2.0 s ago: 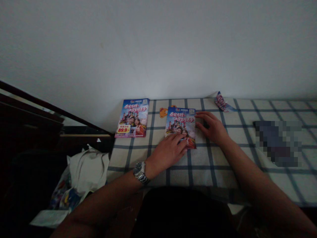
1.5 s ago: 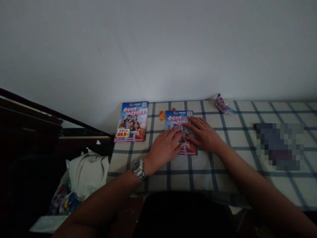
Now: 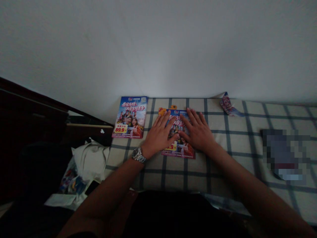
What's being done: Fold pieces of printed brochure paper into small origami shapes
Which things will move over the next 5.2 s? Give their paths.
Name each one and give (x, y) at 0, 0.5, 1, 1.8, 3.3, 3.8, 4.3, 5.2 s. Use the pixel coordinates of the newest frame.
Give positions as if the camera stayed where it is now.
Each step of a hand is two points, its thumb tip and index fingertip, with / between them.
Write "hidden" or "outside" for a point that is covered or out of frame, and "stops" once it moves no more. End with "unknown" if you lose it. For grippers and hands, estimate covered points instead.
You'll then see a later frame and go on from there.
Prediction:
left hand: (178, 135)/(177, 118) (178, 135)/(176, 117) (176, 142)/(179, 132) (174, 157)/(177, 143) (170, 159)/(173, 146) (169, 157)/(173, 147) (171, 145)/(174, 142) (174, 125)/(175, 125)
right hand: (179, 132)/(180, 114) (179, 132)/(180, 114) (180, 132)/(180, 115) (190, 152)/(185, 136) (189, 157)/(184, 140) (191, 156)/(185, 144) (193, 146)/(188, 142) (191, 126)/(192, 123)

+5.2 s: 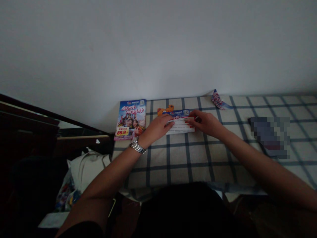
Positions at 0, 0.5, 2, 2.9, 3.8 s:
left hand: (173, 123)/(174, 122) (173, 122)/(175, 115) (173, 125)/(174, 116) (171, 125)/(171, 118) (170, 124)/(169, 119)

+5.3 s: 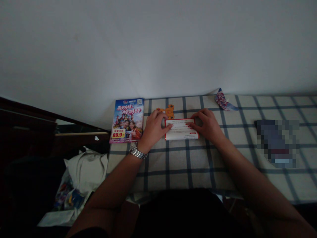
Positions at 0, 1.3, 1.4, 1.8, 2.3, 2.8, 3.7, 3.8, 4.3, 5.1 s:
left hand: (170, 126)/(167, 120) (170, 125)/(167, 120) (170, 125)/(167, 120) (171, 125)/(173, 120) (171, 126)/(176, 126) (175, 130)/(178, 127) (179, 132)/(181, 125) (179, 132)/(181, 125) (178, 132)/(181, 124) (179, 135)/(181, 125)
right hand: (190, 123)/(191, 119) (190, 123)/(191, 119) (190, 123)/(191, 119) (190, 123)/(190, 119) (190, 123)/(190, 121) (189, 123)/(191, 123) (190, 128)/(186, 123) (188, 131)/(185, 125) (186, 132)/(184, 125) (183, 137)/(183, 124)

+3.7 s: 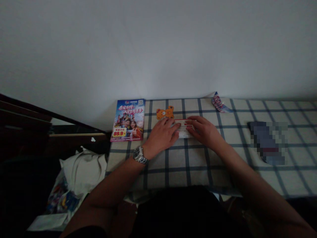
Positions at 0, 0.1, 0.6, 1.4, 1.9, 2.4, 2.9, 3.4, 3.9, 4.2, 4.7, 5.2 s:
left hand: (179, 132)/(180, 125) (178, 132)/(180, 125) (178, 132)/(180, 125) (178, 134)/(180, 125) (178, 135)/(180, 125) (178, 135)/(181, 125) (179, 137)/(181, 125) (179, 138)/(180, 125) stops
right hand: (188, 128)/(185, 123) (187, 131)/(184, 125) (185, 132)/(183, 125) (182, 136)/(182, 125) stops

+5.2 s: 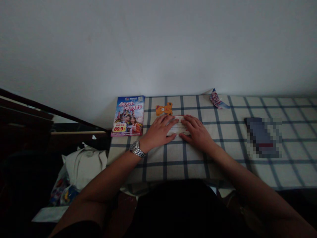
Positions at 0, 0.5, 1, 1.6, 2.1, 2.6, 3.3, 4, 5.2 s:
left hand: (175, 134)/(178, 121) (176, 134)/(178, 121) (173, 132)/(172, 122) (172, 130)/(177, 124) (175, 134)/(179, 127) (182, 135)/(182, 128) (182, 136)/(186, 128) (182, 137)/(186, 128) (182, 137)/(187, 130)
right hand: (181, 134)/(180, 121) (181, 134)/(180, 121) (185, 128)/(183, 120) (187, 129)/(180, 122) (189, 129)/(184, 125) (190, 131)/(186, 126) (191, 131)/(190, 131) (191, 133)/(190, 132) (193, 117)/(192, 118)

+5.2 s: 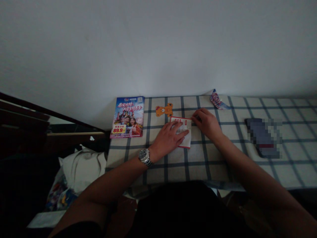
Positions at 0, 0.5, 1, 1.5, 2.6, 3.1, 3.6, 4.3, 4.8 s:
left hand: (183, 138)/(188, 131) (182, 135)/(186, 128) (180, 133)/(184, 125) stops
right hand: (194, 118)/(193, 119) (191, 127)/(187, 122) (189, 124)/(185, 120) (187, 121)/(185, 119) (188, 132)/(186, 126) (188, 139)/(186, 130) (190, 134)/(187, 129) (187, 123)/(187, 124) (186, 113)/(186, 115)

